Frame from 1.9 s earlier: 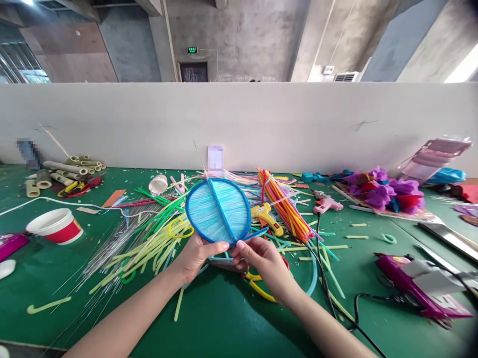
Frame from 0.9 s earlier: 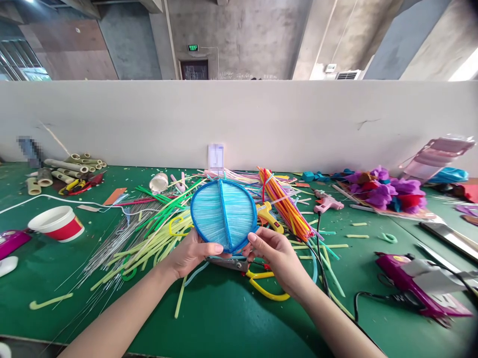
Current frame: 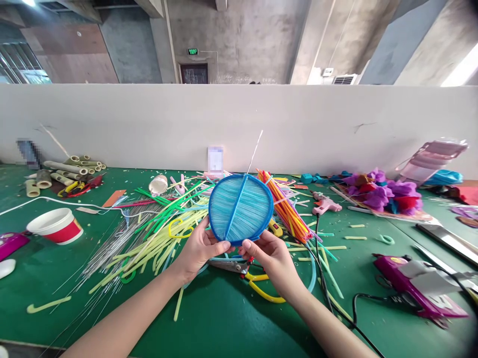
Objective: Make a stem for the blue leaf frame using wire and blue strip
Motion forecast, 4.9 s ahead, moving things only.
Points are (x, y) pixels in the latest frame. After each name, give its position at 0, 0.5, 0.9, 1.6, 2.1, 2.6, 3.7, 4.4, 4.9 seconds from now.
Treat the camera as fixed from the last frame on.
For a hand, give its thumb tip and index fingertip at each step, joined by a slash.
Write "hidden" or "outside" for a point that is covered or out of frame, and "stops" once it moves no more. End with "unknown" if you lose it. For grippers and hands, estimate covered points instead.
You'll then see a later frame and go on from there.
blue leaf frame with wire stem: (240, 208) (244, 207) (240, 212) (243, 213) (230, 221) (226, 225) (217, 236) stops
left hand: (233, 244)/(226, 218) (219, 222)/(228, 221) (209, 216)/(213, 217) (212, 219)/(214, 217) (197, 209)/(199, 212) (196, 207)/(194, 221) (197, 208)/(196, 205) (196, 208)/(195, 208) (199, 208)/(198, 202)
right hand: (242, 241)/(243, 242) (242, 240)/(241, 240) (239, 243)/(239, 245) (239, 242)/(239, 242) (235, 248)/(240, 250) (233, 253)/(238, 256) (227, 262)/(234, 265) (229, 263)/(237, 264) (231, 262)/(238, 264)

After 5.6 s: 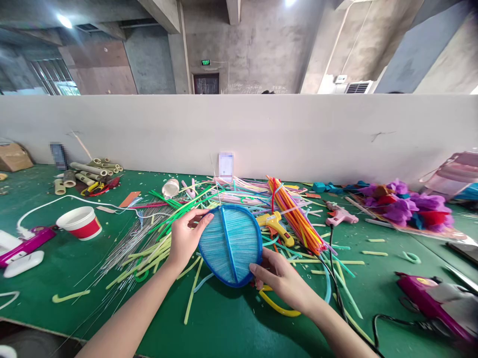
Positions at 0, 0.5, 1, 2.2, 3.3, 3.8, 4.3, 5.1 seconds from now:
blue leaf frame with wire stem: (229, 246) (229, 247) (228, 248) (228, 252) (231, 244) (233, 243) (239, 231) (261, 213)
left hand: (212, 216)/(211, 213) (213, 216)/(210, 217) (213, 216)/(209, 220) (215, 218)/(204, 228) (213, 217)/(211, 217) (209, 218)/(211, 214) (208, 212)/(207, 214) (189, 207)/(206, 216)
right hand: (247, 264)/(253, 271) (247, 265)/(254, 272) (247, 268)/(255, 273) (246, 270)/(256, 275) (251, 254)/(250, 257) (252, 251)/(254, 257) (258, 245)/(259, 251) (275, 235)/(274, 236)

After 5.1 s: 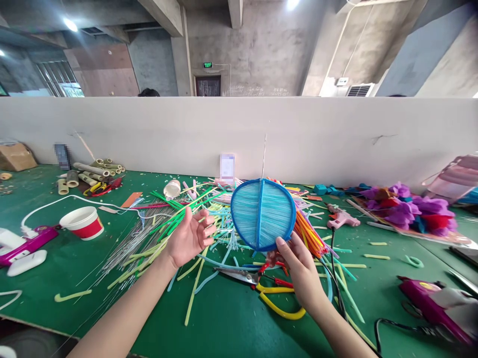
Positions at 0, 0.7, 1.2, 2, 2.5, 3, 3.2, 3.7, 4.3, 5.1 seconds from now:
left hand: (191, 208)/(207, 217) (204, 225)/(203, 235) (204, 220)/(202, 233) (217, 219)/(211, 229) (218, 225)/(220, 210) (216, 224)/(219, 215) (217, 230)/(217, 220) (217, 227)/(219, 219) (217, 231)/(218, 218) (220, 218)/(220, 233)

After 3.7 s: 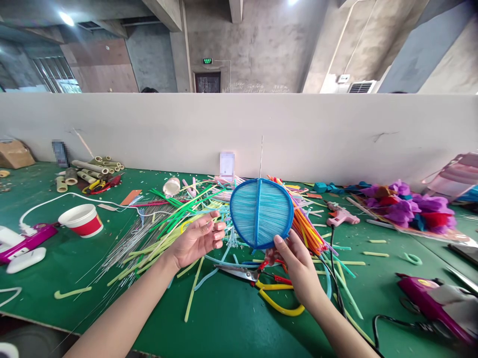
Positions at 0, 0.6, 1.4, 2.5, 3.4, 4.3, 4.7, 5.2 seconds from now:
blue leaf frame with wire stem: (261, 214) (260, 214) (260, 214) (247, 221) (242, 226) stops
left hand: (216, 224)/(218, 217) (216, 229)/(217, 216) (219, 215)/(219, 230) (221, 219)/(223, 220) (217, 216)/(213, 223) (211, 211)/(210, 220) (212, 211)/(214, 210) (221, 220)/(218, 206)
right hand: (274, 234)/(273, 235) (275, 234)/(272, 234) (274, 235)/(273, 238) (264, 241)/(263, 246) (261, 245)/(261, 249) (259, 244)/(259, 250) (260, 245)/(261, 253) (261, 242)/(265, 252)

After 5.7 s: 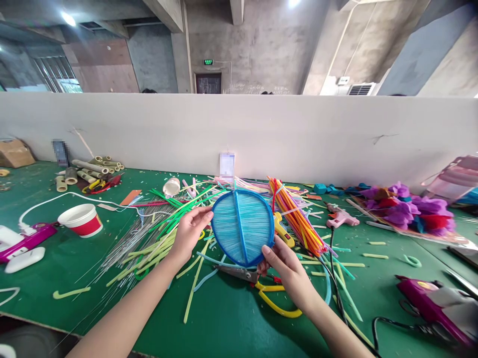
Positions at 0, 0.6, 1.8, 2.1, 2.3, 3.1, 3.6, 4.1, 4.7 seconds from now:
blue leaf frame with wire stem: (241, 228) (235, 236) (233, 242) (230, 248) (230, 247) (229, 249) (231, 245) (232, 243) (237, 235)
left hand: (214, 212)/(214, 210) (207, 209)/(210, 211) (214, 214)/(213, 209) (214, 212)/(214, 210) (213, 212)/(214, 213) (215, 216)/(212, 221) (216, 213)/(215, 209) (213, 212)/(211, 222) (215, 213)/(213, 220)
right hand: (262, 245)/(264, 252) (259, 248)/(258, 256) (256, 251)/(254, 256) (254, 253)/(253, 260) (255, 252)/(254, 257) (253, 254)/(252, 259) (255, 252)/(251, 254) (255, 251)/(251, 256) (257, 248)/(255, 254)

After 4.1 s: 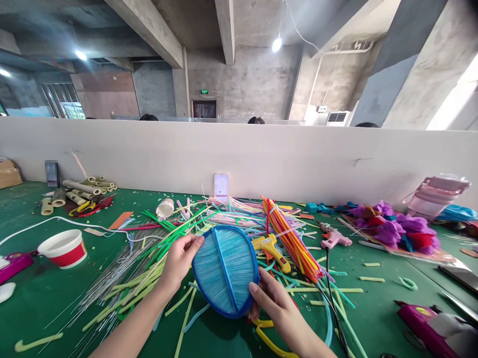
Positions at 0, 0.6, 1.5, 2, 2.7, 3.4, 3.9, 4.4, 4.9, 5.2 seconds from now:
blue leaf frame with wire stem: (226, 271) (231, 262) (242, 245) (244, 242) (236, 231) (200, 226) (196, 226) (199, 228) (200, 228) (203, 229)
scissors with yellow and red handles: (258, 320) (258, 320) (258, 320) (258, 320) (258, 320) (258, 320) (255, 313) (265, 290) (259, 294) (258, 307)
left hand: (206, 237)/(204, 247) (208, 238)/(207, 245) (226, 261)/(225, 260) (235, 272)/(234, 264) (229, 263)/(229, 254) (210, 243)/(209, 242) (206, 240)/(205, 243) stops
right hand: (249, 280)/(246, 285) (251, 276)/(249, 283) (255, 268)/(255, 274) (253, 268)/(251, 271) (247, 277)/(244, 269) (279, 325)/(260, 297) (273, 336)/(261, 313) (253, 326)/(262, 266) (245, 299)/(250, 276) (244, 314)/(260, 270)

